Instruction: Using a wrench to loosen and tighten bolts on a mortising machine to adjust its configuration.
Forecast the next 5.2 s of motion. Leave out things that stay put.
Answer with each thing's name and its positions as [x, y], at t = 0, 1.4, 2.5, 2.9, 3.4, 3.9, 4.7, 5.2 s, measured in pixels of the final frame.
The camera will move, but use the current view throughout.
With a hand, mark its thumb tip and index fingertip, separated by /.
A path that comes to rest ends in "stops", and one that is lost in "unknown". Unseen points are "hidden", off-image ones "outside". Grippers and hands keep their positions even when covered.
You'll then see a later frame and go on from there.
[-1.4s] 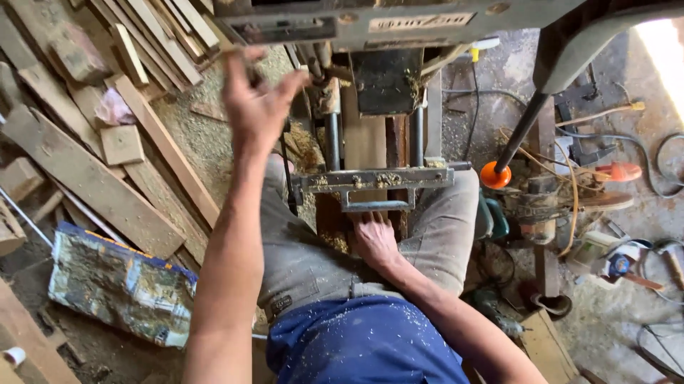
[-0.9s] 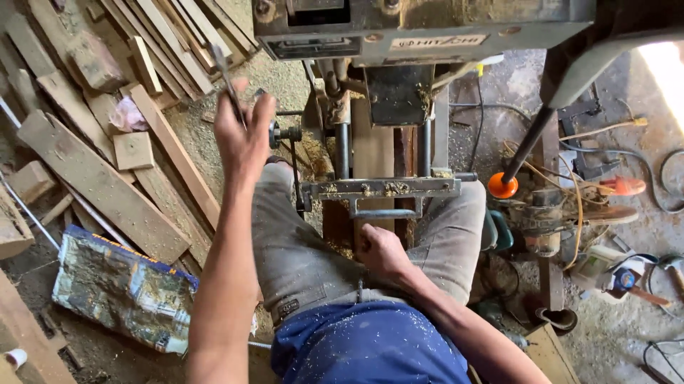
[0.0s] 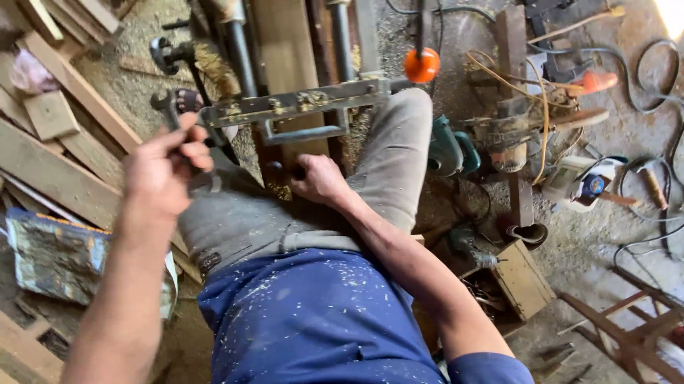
silver open-end wrench: [184, 140] [138, 114] [126, 110] [119, 112] [118, 115] [183, 41] [173, 35] [127, 36]
dark open-end wrench: [293, 171] [171, 38] [163, 33] [154, 32] [172, 26] [177, 28] [191, 28] [199, 32]
left hand: [180, 125]/[190, 113] [140, 126]/[157, 100] [131, 126]/[153, 105] [124, 131]/[149, 111] [126, 135]/[150, 114] [191, 51]/[211, 45] [181, 44]/[203, 52] [145, 62]/[142, 64]
right hand: [292, 181]/[299, 171] [174, 13]/[171, 11] outside outside/[158, 0] outside [190, 2]/[163, 13] outside/[163, 34] outside/[182, 2]

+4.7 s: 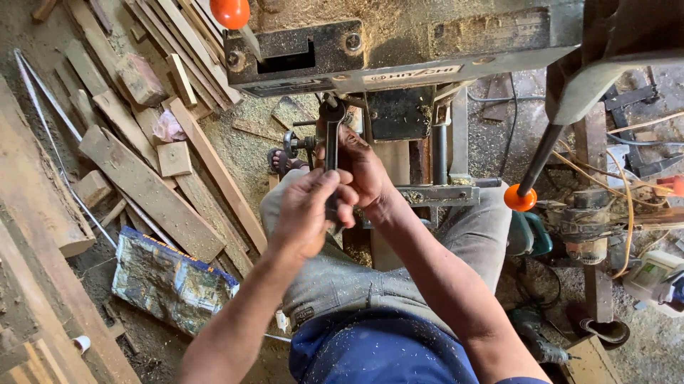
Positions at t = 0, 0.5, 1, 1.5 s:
silver open-end wrench: [331, 165] [296, 159] [298, 156] [309, 179]
left hand: [337, 172]/[348, 176] [303, 176]/[300, 177] [299, 168]/[296, 151] [308, 202]/[312, 196]
right hand: [342, 134]/[320, 159] [341, 128]/[334, 134] [343, 137]/[344, 146] [329, 158]/[325, 183]

